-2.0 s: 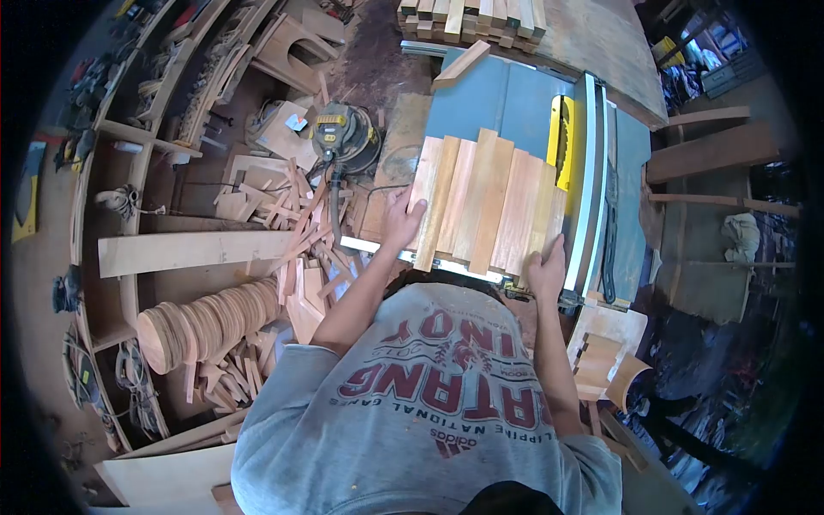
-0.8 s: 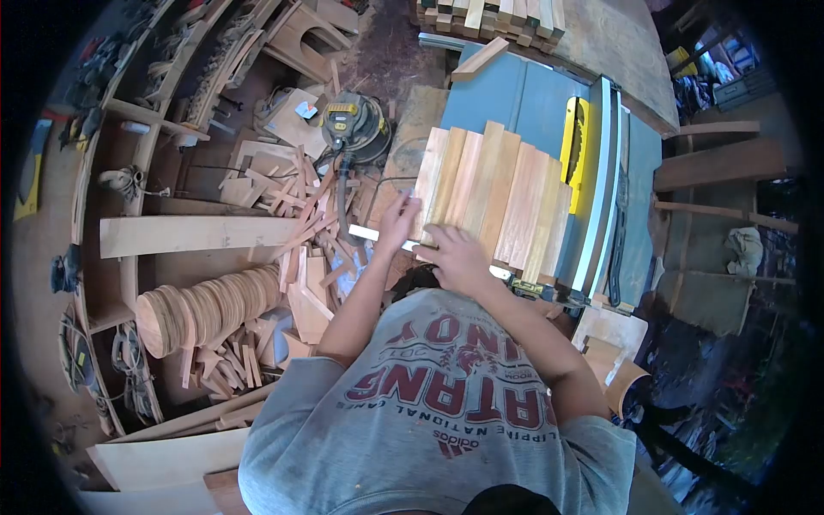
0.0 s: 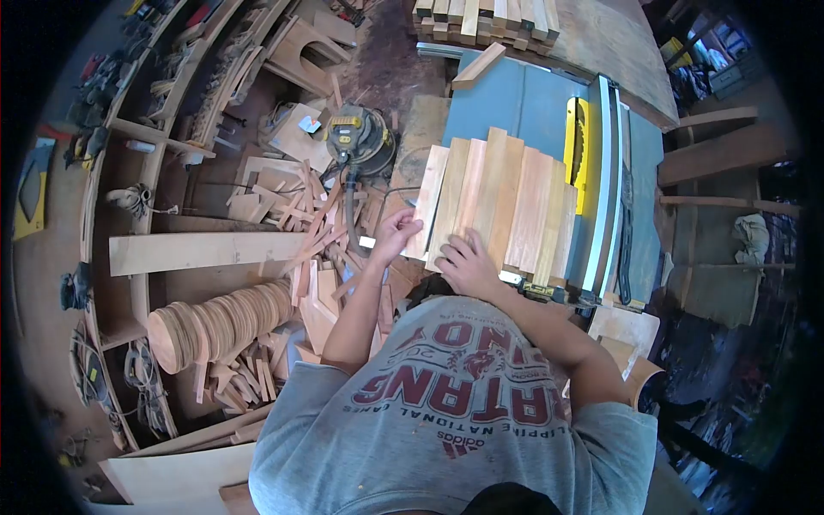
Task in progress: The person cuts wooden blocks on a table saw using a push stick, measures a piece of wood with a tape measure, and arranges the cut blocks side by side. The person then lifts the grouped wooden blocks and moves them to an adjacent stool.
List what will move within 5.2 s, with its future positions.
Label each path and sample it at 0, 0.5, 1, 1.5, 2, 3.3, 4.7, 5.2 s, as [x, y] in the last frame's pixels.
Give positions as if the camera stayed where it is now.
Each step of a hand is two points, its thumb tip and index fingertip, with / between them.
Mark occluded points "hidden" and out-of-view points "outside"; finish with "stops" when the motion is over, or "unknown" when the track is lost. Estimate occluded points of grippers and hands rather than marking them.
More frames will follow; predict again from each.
left hand: [420, 221]/[418, 210] [435, 220]/[420, 191] [438, 223]/[422, 193] [430, 225]/[416, 194] [430, 223]/[425, 198] [429, 219]/[419, 194] [484, 226]/[461, 175] [477, 226]/[454, 175]
right hand: [445, 274]/[442, 261] [451, 274]/[443, 252] [457, 255]/[448, 242] [446, 263]/[441, 251] [464, 259]/[456, 247] [473, 262]/[466, 244] [530, 280]/[572, 254] [503, 248]/[553, 225]

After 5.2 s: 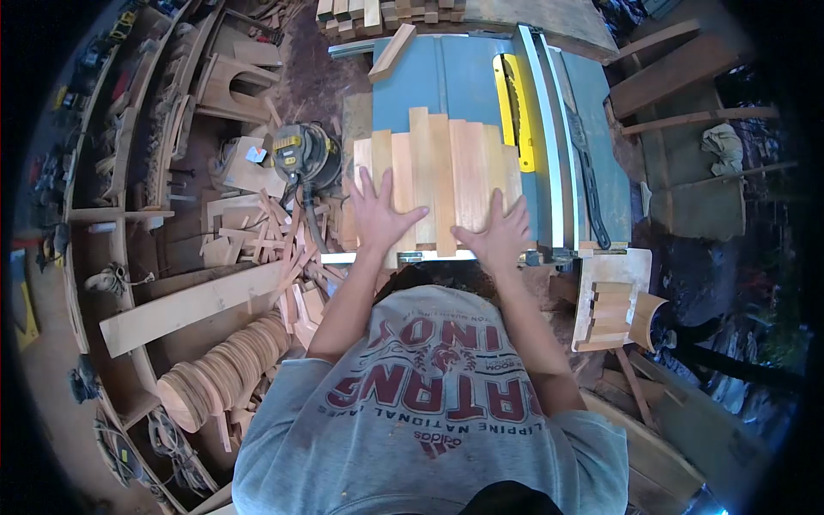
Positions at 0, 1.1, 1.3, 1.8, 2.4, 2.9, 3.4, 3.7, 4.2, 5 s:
bunch of light wooden blocks: [404, 183] [412, 189] [412, 188] [402, 197] [470, 224] [612, 350] [608, 333] stops
golden-brown wooden block: [443, 184] [447, 179] [448, 177] [439, 186] [505, 215] [620, 367] [611, 351] [611, 349] stops
left hand: [424, 214]/[387, 170] [379, 180]/[376, 166] [376, 186]/[379, 182] [370, 194]/[371, 190] [417, 252]/[398, 227] [616, 339]/[619, 325] [614, 324]/[620, 309] [617, 320]/[621, 303] [618, 350]/[624, 338] [442, 228]/[434, 209]
right hand: [456, 229]/[502, 191] [426, 244]/[449, 204] [412, 240]/[436, 200] [413, 231]/[450, 201] [501, 300]/[537, 262] [603, 364]/[611, 372] [599, 342]/[601, 354] [594, 341]/[600, 349] [559, 336]/[568, 320] [467, 259]/[473, 233]

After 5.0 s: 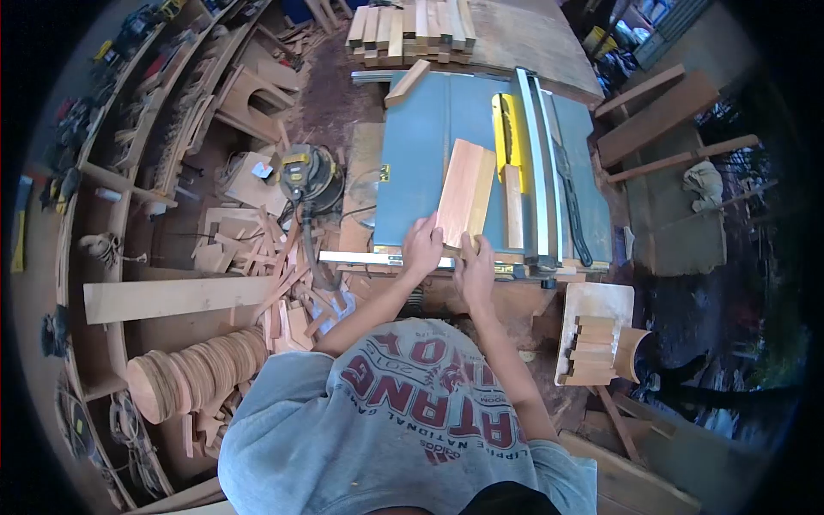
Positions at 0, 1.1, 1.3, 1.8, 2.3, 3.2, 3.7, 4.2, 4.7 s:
pair of pinkish wooden blocks: [460, 192] [425, 187] [423, 185] [417, 185] [418, 187] [419, 186] [426, 187] [428, 189] [424, 197]
yellowish wooden block: [480, 200] [469, 190] [470, 193] [470, 193] [470, 186] [475, 191] [452, 190] [452, 190] [450, 200]
short tan wooden block: [514, 206] [514, 206] [514, 206] [514, 206] [514, 206] [514, 206] [513, 200] [483, 199] [467, 208]
left hand: [439, 230]/[433, 214] [418, 212]/[408, 186] [414, 211]/[401, 186] [410, 211]/[391, 188] [415, 210]/[393, 184] [416, 210]/[395, 185] [424, 212]/[403, 186] [424, 212]/[403, 186] [423, 222]/[399, 195]
right hand: [460, 260]/[467, 234] [471, 245]/[484, 222] [432, 231]/[443, 205] [429, 227]/[432, 207] [475, 234]/[479, 206] [474, 226]/[486, 212] [491, 221]/[501, 201] [486, 216]/[493, 209] [462, 237]/[473, 217]

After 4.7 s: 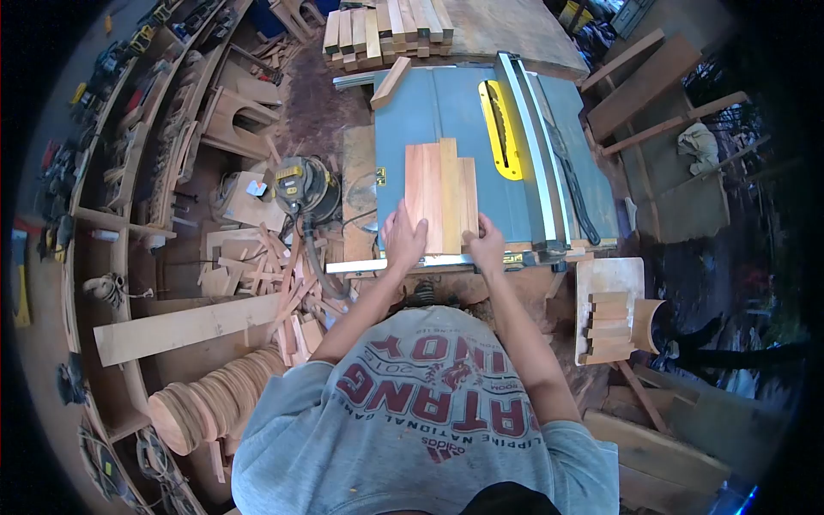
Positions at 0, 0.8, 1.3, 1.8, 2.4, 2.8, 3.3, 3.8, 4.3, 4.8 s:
pair of pinkish wooden blocks: [424, 196] [523, 234] [622, 296] [614, 292] [610, 292] [610, 293] [611, 292] [609, 296] stops
yellowish wooden block: [451, 196] [555, 253] [631, 312] [620, 305] [615, 305] [615, 306] [616, 306] stops
short tan wooden block: [469, 202] [567, 274] [630, 324] [620, 316] stops
left hand: [426, 222]/[398, 198] [523, 297]/[504, 250] [619, 304]/[626, 284] [613, 295]/[620, 283] [608, 298]/[613, 281] [607, 296]/[614, 282] [610, 295]/[613, 283] [609, 297]/[611, 285] stops
right hand: [467, 232]/[476, 210] [546, 319]/[566, 296] [616, 327]/[620, 331] [604, 312]/[611, 320] [608, 351]/[615, 364] [606, 318]/[615, 316] [611, 349]/[613, 359] [613, 353]/[614, 358] [610, 356]/[610, 359] [613, 361]/[612, 362]

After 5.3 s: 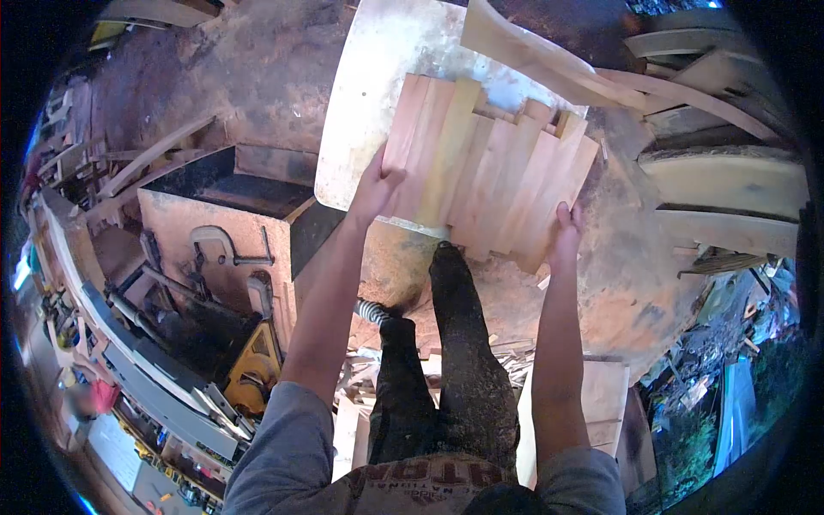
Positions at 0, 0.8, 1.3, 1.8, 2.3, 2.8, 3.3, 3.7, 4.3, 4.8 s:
bunch of light wooden blocks: [523, 191] [528, 195] [491, 192] stops
short tan wooden block: [470, 170] [480, 174] [489, 174] stops
golden-brown wooden block: [563, 203] [567, 213] [590, 231] [354, 192] [269, 465] [233, 458] stops
blue tape measure: hidden hidden hidden hidden hidden hidden [276, 449] [272, 427] outside outside
left hand: [403, 171]/[397, 142] [412, 172]/[393, 143] [404, 170]/[376, 148] [353, 229]/[351, 205] [262, 500]/[245, 462] [231, 472]/[229, 463] [303, 463]/[306, 463] [281, 406]/[275, 408] [291, 504]/[287, 497] [258, 505]/[253, 500]
right hand: [561, 203]/[566, 190] [566, 212]/[573, 201] [583, 229]/[593, 223] [370, 250]/[375, 220] [260, 393]/[293, 408] [248, 502]/[255, 500] [274, 500]/[278, 502] [271, 495]/[276, 498] outside/[269, 510] outside/[246, 512]

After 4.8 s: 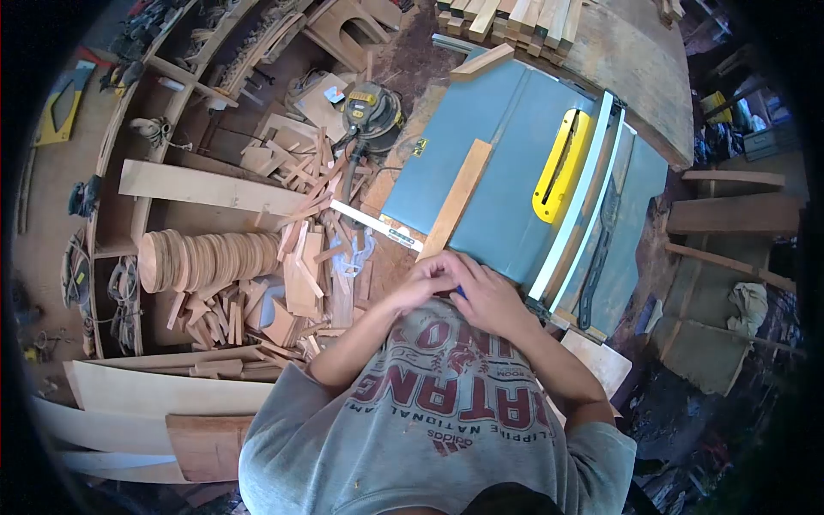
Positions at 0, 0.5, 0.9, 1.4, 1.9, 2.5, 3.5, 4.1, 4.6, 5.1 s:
golden-brown wooden block: [456, 202] [457, 197] [460, 213] [462, 207] [449, 220] [443, 225] [566, 402] [587, 370] stops
blue tape measure: [460, 291] [551, 266] [551, 287] [554, 309] [549, 316] [532, 330] [492, 451] [469, 457] [547, 429] [601, 311]
left hand: [456, 282]/[461, 273] [443, 253]/[416, 221] [452, 265]/[452, 242] [445, 280]/[450, 242] [407, 246]/[450, 256] [392, 258]/[440, 270] [539, 401]/[550, 391] [575, 362]/[581, 355] [579, 368]/[581, 365] [450, 278]/[454, 273]
right hand: [455, 298]/[450, 256] [545, 265]/[552, 247] [548, 282]/[553, 265] [554, 298]/[561, 277] [547, 306]/[556, 285] [533, 319]/[543, 299] [487, 437]/[488, 432] [463, 453]/[465, 449] [537, 416]/[539, 411] [589, 305]/[600, 298]

